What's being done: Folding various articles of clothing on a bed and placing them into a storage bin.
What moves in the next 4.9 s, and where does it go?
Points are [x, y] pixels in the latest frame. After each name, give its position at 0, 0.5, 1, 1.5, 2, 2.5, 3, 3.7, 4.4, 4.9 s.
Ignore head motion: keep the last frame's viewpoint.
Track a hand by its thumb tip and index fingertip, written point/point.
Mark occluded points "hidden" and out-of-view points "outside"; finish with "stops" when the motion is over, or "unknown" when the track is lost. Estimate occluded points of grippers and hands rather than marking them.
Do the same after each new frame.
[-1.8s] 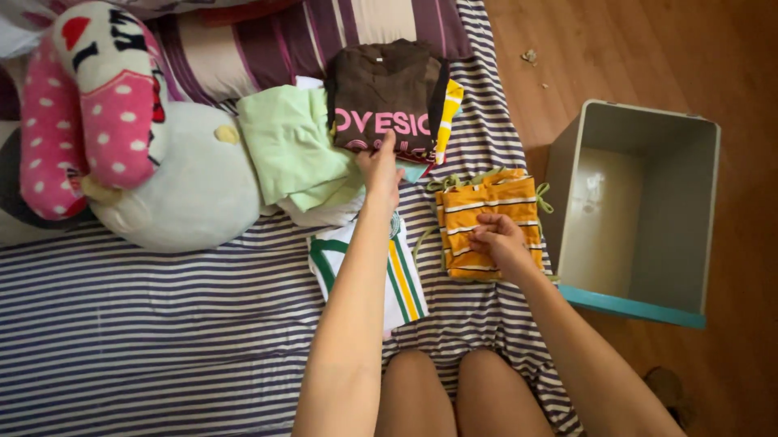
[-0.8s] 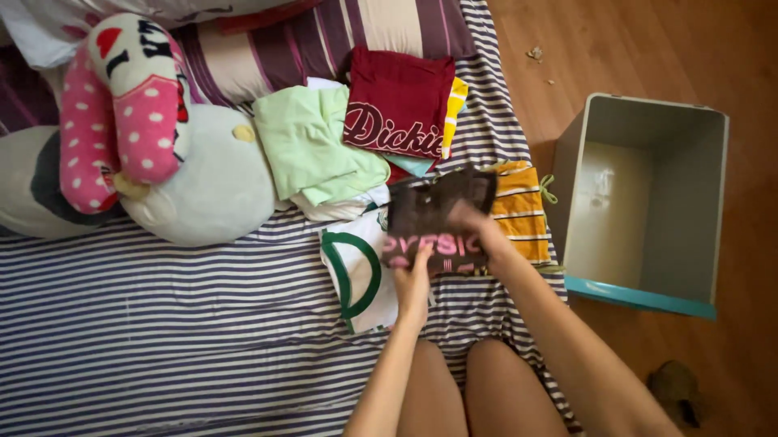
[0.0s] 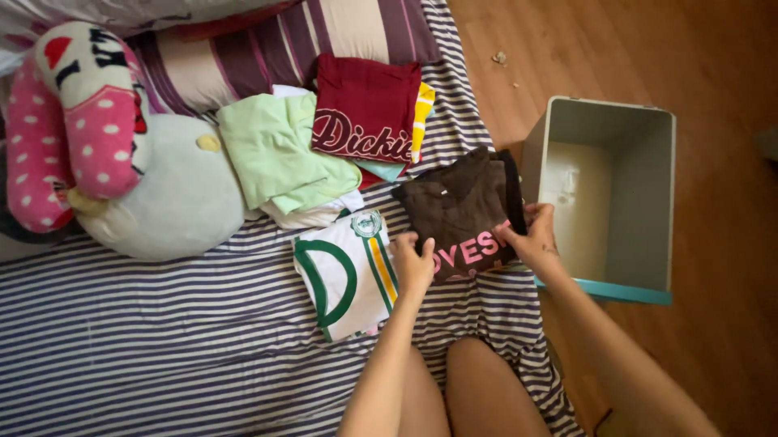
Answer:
brown shirt with pink lettering: [459, 215] [468, 216] [471, 221] [476, 220] [468, 217] [452, 216] [433, 216] stops
maroon Dickies shirt: [366, 109] [366, 109] [366, 109] [366, 109] [366, 109] [366, 109] [366, 109] [393, 145] [473, 213] [473, 222]
left hand: [432, 240]/[414, 235] [433, 247]/[425, 258] [432, 257]/[425, 275] [436, 237]/[426, 203] [430, 237]/[418, 217] [431, 259]/[412, 241] [350, 180]/[335, 163] [384, 165]/[382, 154] [423, 249]/[412, 253] [410, 228]/[397, 213]
right hand: [495, 232]/[521, 211] [500, 218]/[515, 225] [513, 220]/[519, 225] [505, 196]/[512, 201] [508, 225]/[531, 196] [454, 243]/[460, 206] [454, 242]/[461, 205] [488, 187]/[460, 196] [513, 246]/[509, 206] [437, 248]/[444, 203]

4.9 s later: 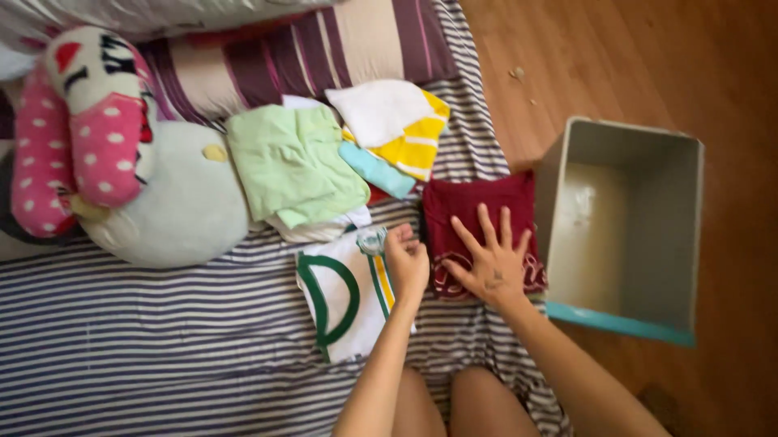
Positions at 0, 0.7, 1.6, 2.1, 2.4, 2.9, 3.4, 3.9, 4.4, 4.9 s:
yellow and white striped top: [395, 124] [391, 117] [393, 119] [401, 203] [466, 244] [474, 262] [491, 266] [548, 256] [540, 253] [516, 257]
left hand: [419, 242]/[406, 226] [386, 136]/[386, 153] [376, 133]/[384, 134] [402, 179]/[395, 162] [484, 269]/[480, 224] [391, 256]/[386, 241] [416, 250]/[412, 209] [488, 230]/[468, 198] [493, 226]/[475, 218] [466, 254]/[458, 242]
right hand: [446, 266]/[455, 220] [443, 264]/[453, 218] [445, 255]/[456, 211] [471, 233]/[478, 215] [497, 199]/[469, 202] [563, 255]/[551, 236] [558, 259]/[553, 225] [600, 233]/[563, 229] [574, 224]/[567, 227] [562, 250]/[563, 248]

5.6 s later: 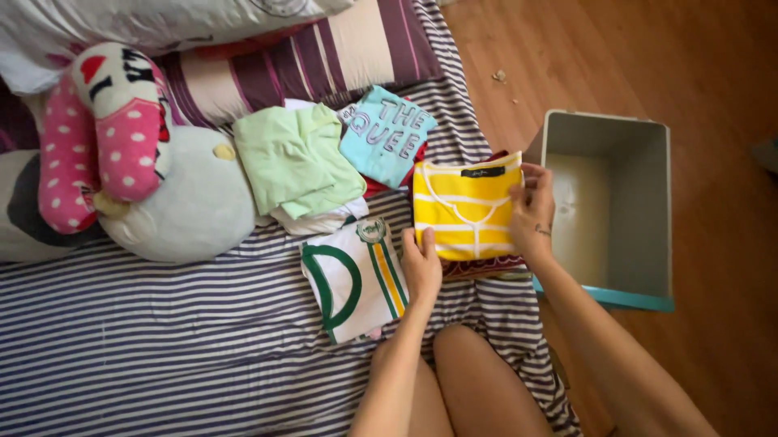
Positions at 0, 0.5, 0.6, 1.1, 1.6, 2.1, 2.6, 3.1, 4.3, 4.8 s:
light blue printed shirt: [387, 136] [387, 136] [387, 136] [391, 106] [450, 48] [461, 75] [448, 127] [458, 235] [479, 220] [474, 218]
left hand: [428, 230]/[424, 236] [414, 226]/[402, 228] [399, 202]/[384, 202] [390, 138]/[381, 126] [471, 71]/[470, 61] [514, 125]/[506, 90] [384, 138]/[442, 145] [428, 239]/[433, 195] [446, 254]/[444, 258] [449, 251]/[443, 256]
right hand: [513, 184]/[522, 168] [445, 222]/[450, 186] [444, 222]/[450, 187] [444, 216]/[448, 184] [540, 53]/[558, 25] [500, 87]/[490, 85] [459, 200]/[429, 162] [496, 206]/[478, 212] [527, 234]/[526, 240] [466, 233]/[468, 197]

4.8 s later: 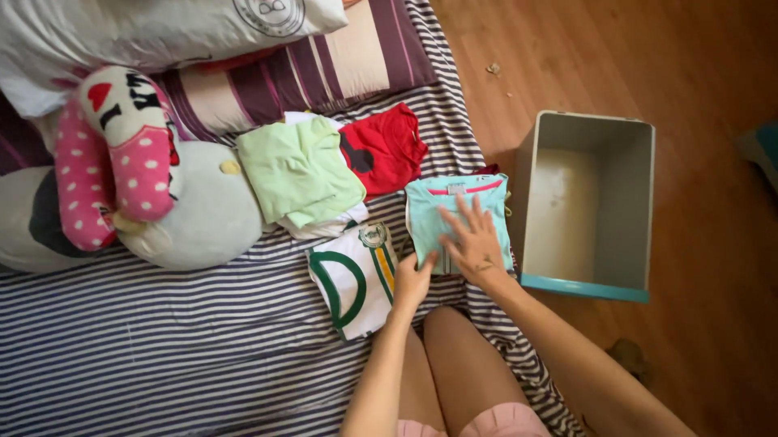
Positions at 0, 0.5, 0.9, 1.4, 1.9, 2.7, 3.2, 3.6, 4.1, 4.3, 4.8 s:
red shirt with black print: [382, 151] [382, 151] [382, 151] [386, 147] [402, 145] [465, 219] [459, 221] [462, 224] stops
left hand: [436, 252]/[431, 254] [420, 235]/[406, 229] [396, 185]/[351, 189] [378, 174]/[357, 187] [389, 172]/[384, 156] [424, 243]/[420, 247] [428, 259]/[428, 261] [429, 237]/[412, 233] [420, 219]/[409, 213] [428, 231]/[417, 209] [357, 215]/[322, 204]
right hand: [451, 237]/[452, 206] [444, 248]/[454, 208] [440, 246]/[448, 205] [439, 247]/[447, 206] [451, 237]/[462, 205] [493, 226]/[490, 205] [499, 227]/[501, 225] [507, 201]/[509, 219] [505, 186]/[516, 181] [458, 221]/[470, 190] [431, 244]/[448, 197]

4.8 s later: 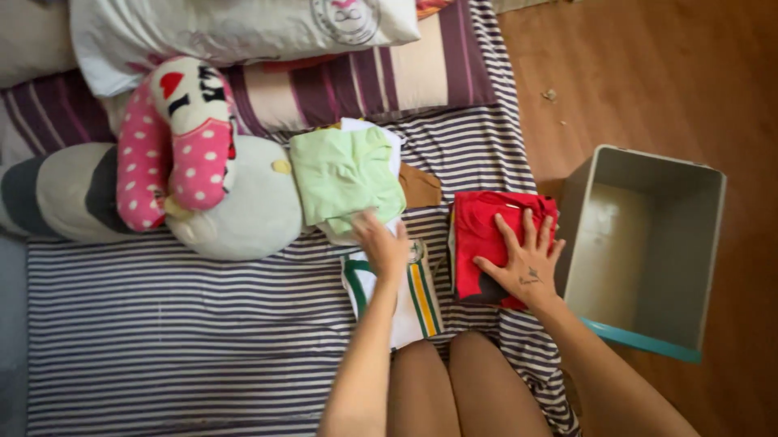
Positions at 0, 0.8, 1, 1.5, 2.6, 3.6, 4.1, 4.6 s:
maroon Dickies shirt: hidden hidden hidden hidden hidden [558, 296] [595, 297] [667, 263]
red shirt with black print: [503, 245] [503, 245] [503, 245] [503, 245] [503, 245] [510, 248] [533, 261] [601, 248]
light green garment: [345, 176] [357, 218] [393, 254] [418, 281] [377, 256] [350, 267] stops
left hand: [402, 224]/[369, 209] [333, 272]/[349, 243] [385, 328]/[395, 287] [355, 287]/[364, 273] [438, 278]/[416, 257] [476, 208]/[462, 200] [482, 231]/[492, 232] [539, 235]/[539, 227]
right hand: [476, 263]/[499, 218] [423, 242]/[395, 268] [411, 248]/[383, 255] [443, 297]/[416, 291] [555, 249]/[565, 242] [553, 292]/[551, 294] [588, 292]/[562, 280] [636, 285]/[630, 279]

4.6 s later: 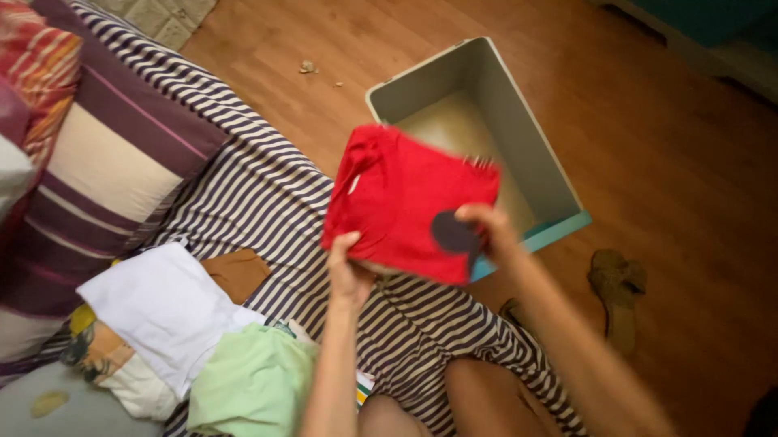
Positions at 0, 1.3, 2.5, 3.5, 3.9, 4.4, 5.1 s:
maroon Dickies shirt: [480, 163] [489, 131] hidden hidden hidden hidden hidden
red shirt with black print: [411, 204] [475, 178] [493, 205] stops
light green garment: [253, 386] [253, 386] [293, 367] [293, 333] [275, 297] [316, 335] [332, 319]
left hand: [354, 235]/[362, 214] [489, 199]/[463, 216] [257, 323]/[234, 318] [217, 384]/[215, 398] [171, 361]/[148, 321] [211, 357]/[284, 301] [259, 321]/[306, 319]
right hand: [465, 211]/[461, 204] [495, 161]/[508, 130] [362, 254]/[339, 219] [228, 329]/[218, 319] [263, 265]/[241, 245] [324, 379]/[309, 398] [326, 355]/[322, 369]

